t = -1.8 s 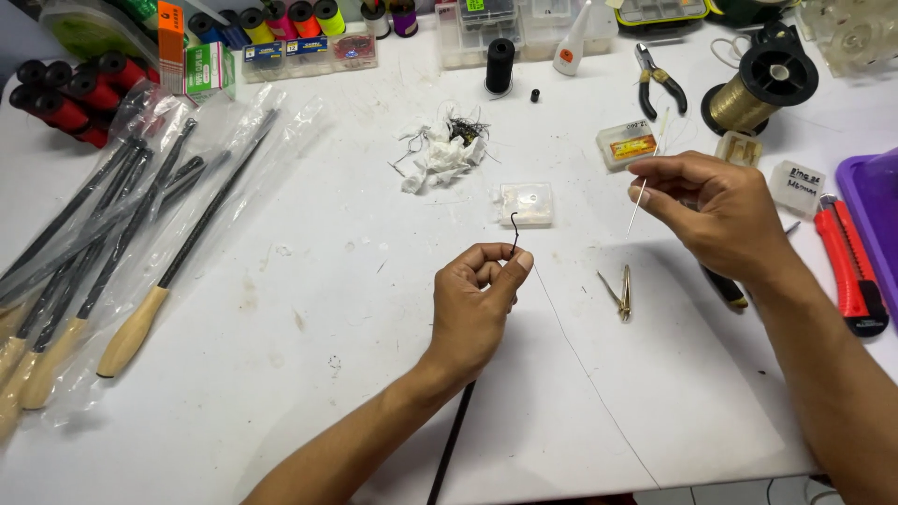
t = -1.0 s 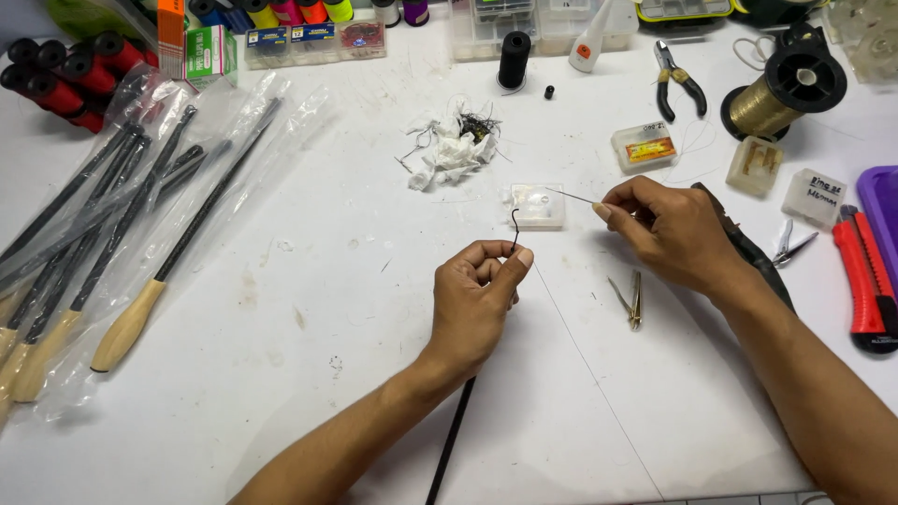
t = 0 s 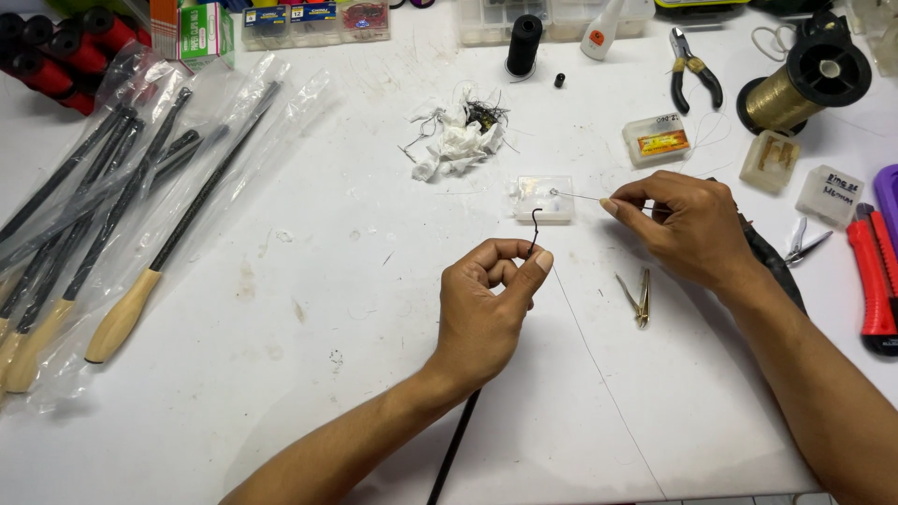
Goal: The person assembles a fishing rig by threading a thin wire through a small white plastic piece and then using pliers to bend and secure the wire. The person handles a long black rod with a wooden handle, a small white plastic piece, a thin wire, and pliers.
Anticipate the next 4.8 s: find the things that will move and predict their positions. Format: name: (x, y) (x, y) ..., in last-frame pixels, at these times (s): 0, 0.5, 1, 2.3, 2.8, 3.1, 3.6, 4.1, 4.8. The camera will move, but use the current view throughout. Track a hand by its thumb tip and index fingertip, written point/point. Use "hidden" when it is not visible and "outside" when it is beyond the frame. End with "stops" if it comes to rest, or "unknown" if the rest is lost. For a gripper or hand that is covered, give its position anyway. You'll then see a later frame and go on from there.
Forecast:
long black rod with hooked tip: (471, 400) (472, 401) (468, 412) (468, 423) (469, 406) (470, 403) (470, 405) (466, 418) (466, 421)
long thin metal needle: (605, 201) (603, 202) (628, 215) (594, 284) (610, 208) (600, 209) (600, 211) (619, 284) (601, 283)
right hand: (610, 202)/(618, 206) (609, 202)/(619, 207) (649, 219)/(658, 216) (626, 281)/(640, 270) (626, 205)/(634, 207) (616, 209)/(622, 212) (616, 207)/(622, 211) (650, 279)/(672, 272) (632, 281)/(649, 270)

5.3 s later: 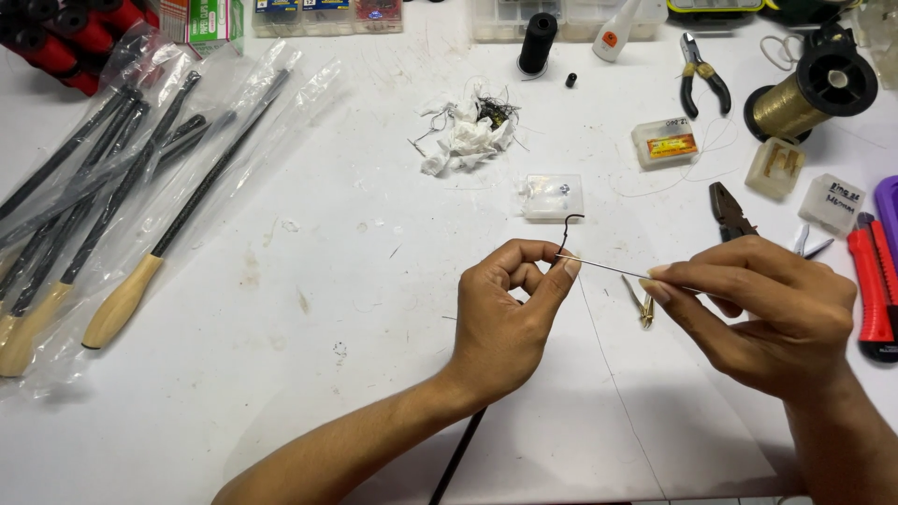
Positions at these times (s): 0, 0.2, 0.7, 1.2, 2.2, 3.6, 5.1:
long black rod with hooked tip: (477, 417) (478, 415) (479, 412) (481, 410) (501, 439) (500, 434) (506, 432)
long thin metal needle: (644, 276) (659, 270) (685, 183) (674, 176) (691, 194) stops
gold nail clipper: (645, 304) (645, 304) (645, 304) (645, 304) (644, 303) (635, 296) (732, 270)
left hand: (573, 262)/(568, 268) (572, 262)/(566, 270) (571, 260)/(564, 270) (572, 260)/(564, 268) (616, 283)/(606, 286) (598, 279)/(590, 262) (616, 295)/(600, 273)
right hand: (645, 282)/(662, 273) (658, 273)/(680, 263) (680, 177)/(688, 190) (667, 180)/(680, 193) (626, 295)/(659, 309) (618, 293)/(648, 312) (692, 288)/(749, 222)

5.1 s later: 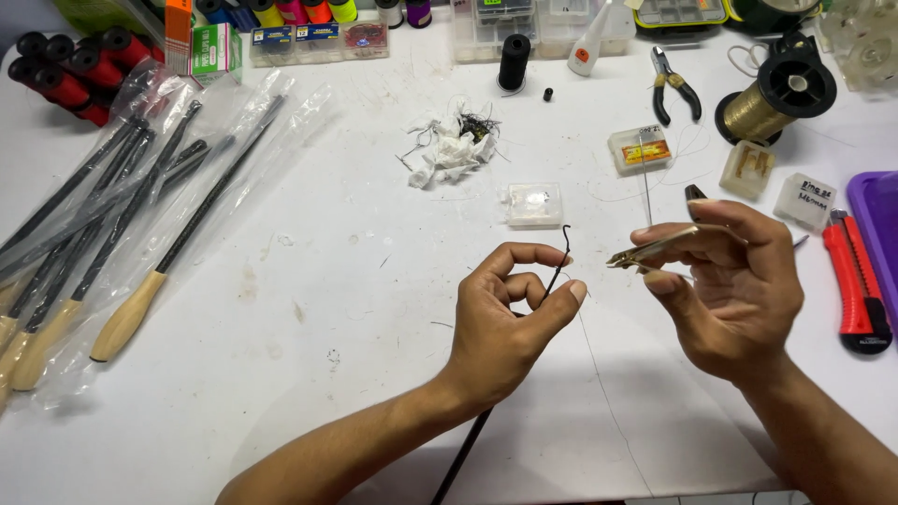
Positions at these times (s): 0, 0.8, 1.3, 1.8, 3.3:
gold nail clipper: (654, 250) (616, 294) (612, 294) (604, 293) (604, 292)
left hand: (579, 287)/(566, 267) (584, 300)/(582, 302) (585, 300)/(581, 305) (583, 300)/(582, 303) (579, 290)/(575, 298)
right hand: (653, 279)/(700, 215) (616, 331)/(664, 288) (613, 335)/(658, 291) (610, 331)/(652, 294) (592, 296)/(613, 302)

